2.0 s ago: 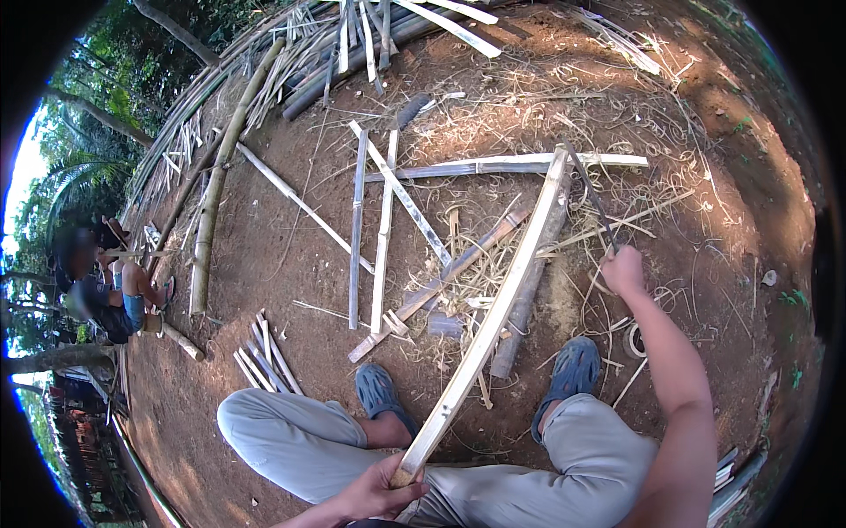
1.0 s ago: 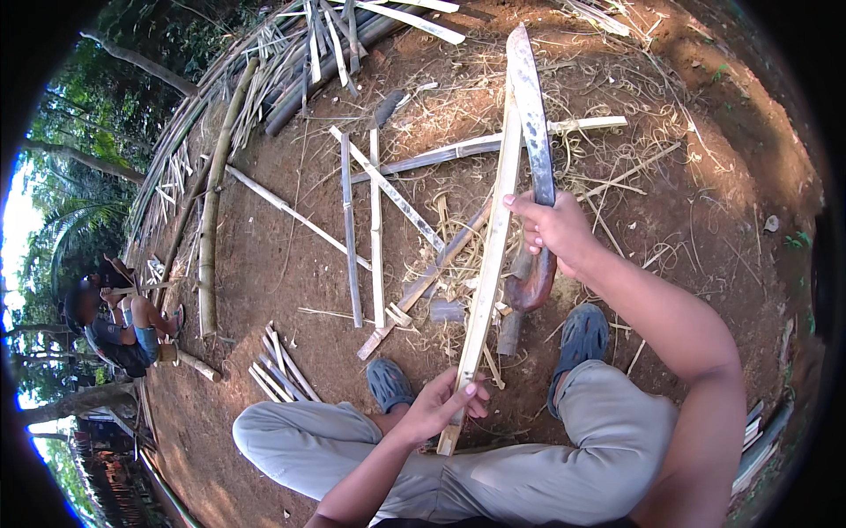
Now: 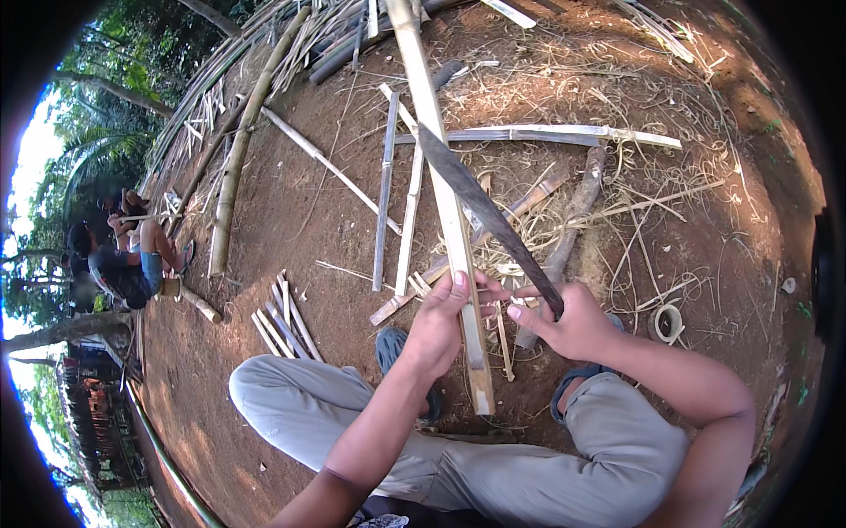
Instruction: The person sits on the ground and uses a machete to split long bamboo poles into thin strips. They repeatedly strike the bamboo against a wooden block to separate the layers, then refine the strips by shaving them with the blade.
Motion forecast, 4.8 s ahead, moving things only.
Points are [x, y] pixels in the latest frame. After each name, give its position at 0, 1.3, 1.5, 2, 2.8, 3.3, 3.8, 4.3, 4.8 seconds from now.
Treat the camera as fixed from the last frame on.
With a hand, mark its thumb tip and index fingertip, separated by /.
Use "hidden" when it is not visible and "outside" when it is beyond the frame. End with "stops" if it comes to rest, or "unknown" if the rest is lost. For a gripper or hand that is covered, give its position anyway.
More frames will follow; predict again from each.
split bamboo slat: [447, 205] [436, 241] [412, 256] [442, 288] [474, 327] [470, 321] [469, 323] [439, 309] [450, 312]
machete with curved wooden handle: [500, 227] [490, 258] [492, 260] [463, 293] [522, 200] [513, 231] [505, 234] [571, 180] [544, 215]
left hand: [461, 274]/[484, 281] [406, 230]/[417, 189] [399, 269]/[380, 250] [472, 316]/[457, 322] [492, 357]/[466, 360] [476, 371]/[453, 374] [469, 381]/[448, 384] [424, 348]/[428, 365] [425, 341]/[442, 363]
right hand: [515, 317]/[526, 303] [524, 340]/[534, 332] [550, 300]/[554, 292] [530, 295]/[532, 285] [583, 247]/[580, 245] [584, 242]/[579, 241] [576, 251]/[570, 248] [604, 241]/[610, 244] [570, 254]/[576, 256]

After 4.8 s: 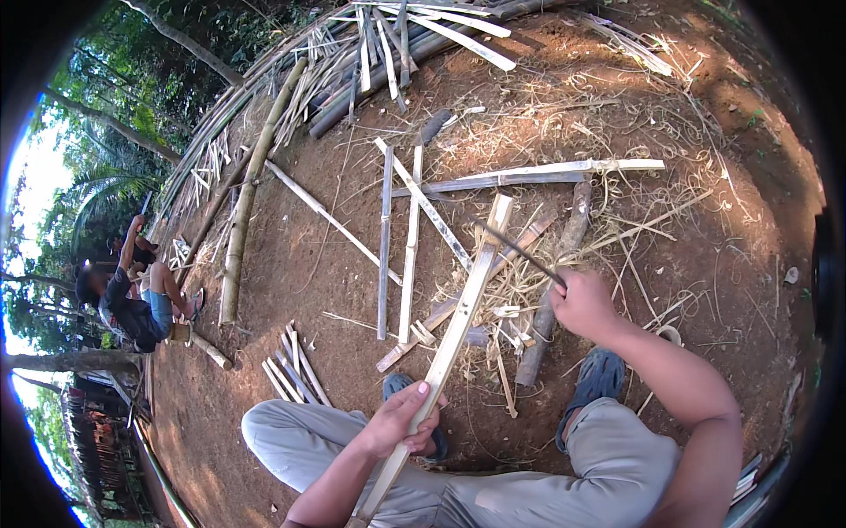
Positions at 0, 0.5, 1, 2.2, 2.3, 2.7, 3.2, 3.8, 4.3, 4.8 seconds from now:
split bamboo slat: [444, 356] [456, 367] [473, 371] [436, 348] [436, 350] [433, 361] [418, 378] [419, 341] [454, 365] [439, 375]
machete with curved wooden handle: [529, 259] [502, 278] [485, 318] [544, 274] [542, 274] [543, 269] [533, 274] [470, 277] [492, 261] [505, 279]
left hand: [422, 384]/[439, 404] [440, 402]/[447, 422] [440, 408]/[445, 430] [408, 399]/[424, 418] [410, 398]/[429, 414] [411, 395]/[433, 391] [406, 389]/[420, 400] [410, 362]/[425, 369] [435, 405]/[440, 412] [430, 408]/[432, 420]
right hand: [557, 293]/[562, 293] [557, 280]/[556, 284] [557, 283]/[559, 287] [565, 320]/[577, 324] [560, 315]/[573, 324] [548, 284]/[560, 315] [546, 293]/[561, 323] [515, 321]/[534, 316] [544, 292]/[555, 290] [545, 300]/[556, 304]

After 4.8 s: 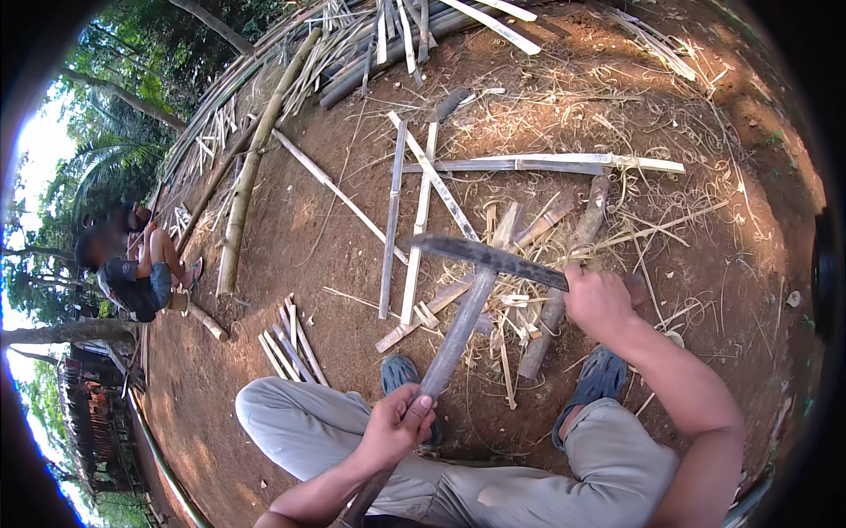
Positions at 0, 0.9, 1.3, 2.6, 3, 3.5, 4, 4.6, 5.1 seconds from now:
split bamboo slat: [444, 363] [440, 339] [442, 340] [473, 355] [472, 355] [482, 356] [483, 352] [458, 327] [427, 314]
machete with curved wooden handle: [518, 267] [541, 291] [556, 204] [509, 247] [493, 317] [488, 317] [495, 316] [566, 254] [479, 236]
left hand: [432, 397]/[433, 409] [417, 401]/[425, 408] [416, 396]/[424, 404] [444, 412]/[447, 422] [447, 417]/[445, 428] [452, 421]/[448, 423] [455, 424]/[451, 428] [429, 414]/[436, 418] [417, 339]/[427, 348]
right hand: [557, 292]/[568, 298] [567, 315]/[577, 318] [576, 259]/[593, 275] [574, 275]/[577, 276] [576, 285]/[574, 283] [564, 290]/[567, 291] [569, 286]/[566, 287] [594, 290]/[606, 292] [532, 283]/[557, 305]

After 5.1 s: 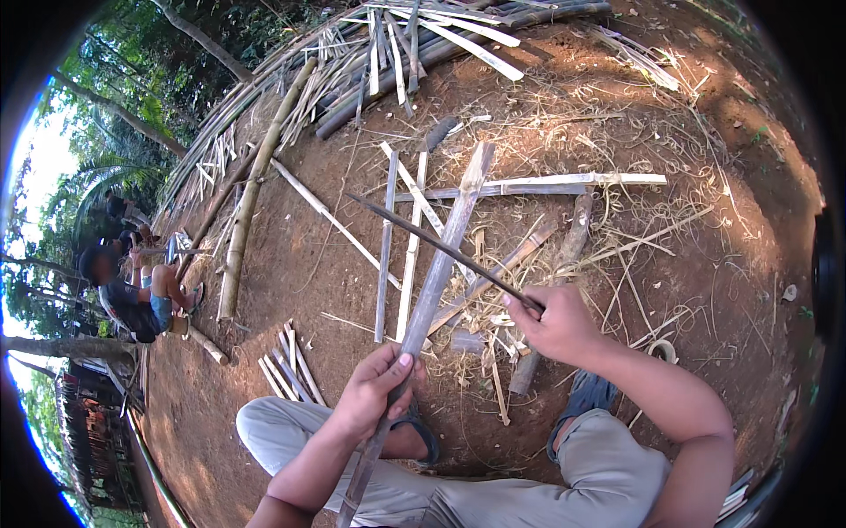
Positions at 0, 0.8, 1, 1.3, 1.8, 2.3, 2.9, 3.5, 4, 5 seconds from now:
split bamboo slat: [416, 333] [353, 330] [346, 329] [343, 308] [355, 288] [377, 291] [384, 294] [377, 294] [366, 295] [376, 294]
machete with curved wooden handle: [463, 260] [345, 229] [316, 289] [348, 385] [351, 379] [353, 282] [393, 85] [372, 359] [334, 164] [354, 356]
left hand: [407, 356]/[417, 365] [334, 340]/[364, 353] [332, 343]/[362, 360] [329, 338]/[362, 364] [341, 326]/[370, 348] [368, 339]/[386, 354] [369, 341]/[391, 365] [366, 337]/[390, 358] [358, 345]/[383, 366] [364, 341]/[390, 361]
right hand: [514, 301]/[539, 321] [381, 305]/[440, 327] [343, 367]/[413, 350] [366, 402]/[425, 365] [370, 383]/[422, 339] [372, 313]/[433, 273] [387, 107]/[456, 131] [391, 368]/[439, 321] [353, 184]/[441, 175] [377, 368]/[433, 343]

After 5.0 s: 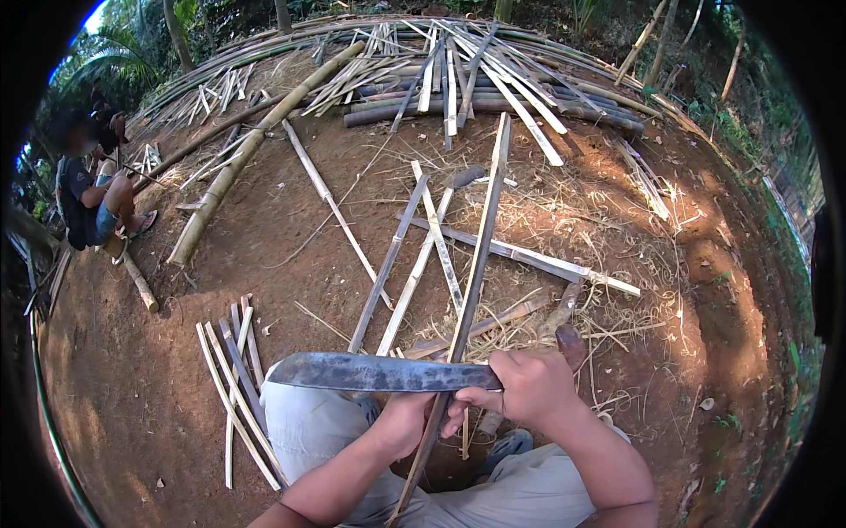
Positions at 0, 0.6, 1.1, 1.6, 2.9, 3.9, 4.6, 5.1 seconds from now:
split bamboo slat: [464, 323] [451, 323] [462, 334] [467, 332] [503, 332] [489, 319] [481, 325] [477, 329]
machete with curved wooden handle: [423, 376] [413, 390] [454, 241] [488, 189] [557, 265] [545, 255] [489, 276] [483, 289]
right hand: [460, 393]/[509, 378] [442, 408]/[496, 384] [505, 269]/[544, 289] [539, 214]/[574, 246] [517, 288]/[536, 309] [552, 243]/[523, 288] [533, 284]/[572, 288] [521, 298]/[553, 290]

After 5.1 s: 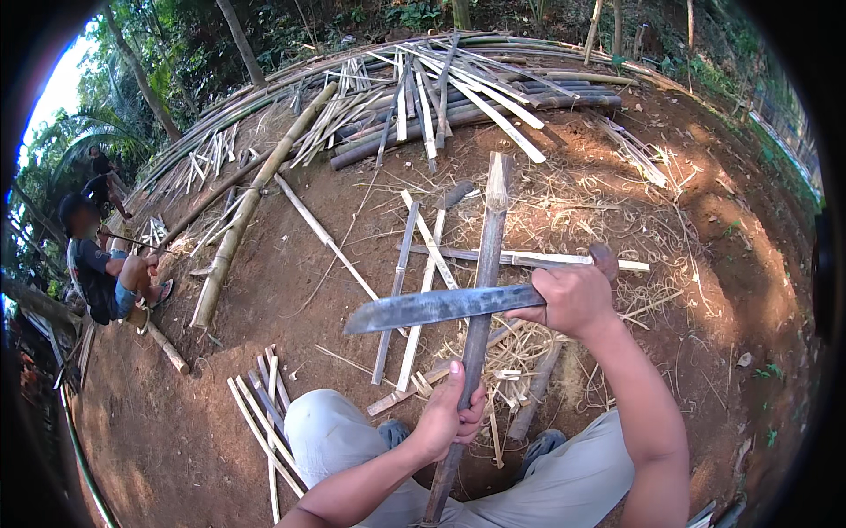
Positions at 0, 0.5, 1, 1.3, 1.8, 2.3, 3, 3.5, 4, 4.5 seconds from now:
split bamboo slat: [476, 341] [488, 339] [497, 344] [493, 343] [487, 341] [491, 341] [493, 342] [501, 341] [505, 335] [479, 322]
machete with curved wooden handle: [476, 302] [501, 253] [532, 181] [510, 214] [510, 202] [492, 224] [494, 254] [580, 198] [598, 196] [482, 227]
left hand: [454, 358]/[475, 400] [460, 364]/[480, 409] [471, 370]/[488, 414] unknown
right hand: [511, 304]/[548, 289] [542, 278]/[579, 279] [548, 242]/[581, 269] [547, 253]/[577, 277] [541, 251]/[573, 267] [531, 251]/[567, 264] [532, 259]/[570, 271] [557, 233]/[548, 254] [546, 235]/[542, 233] [529, 273]/[556, 272]

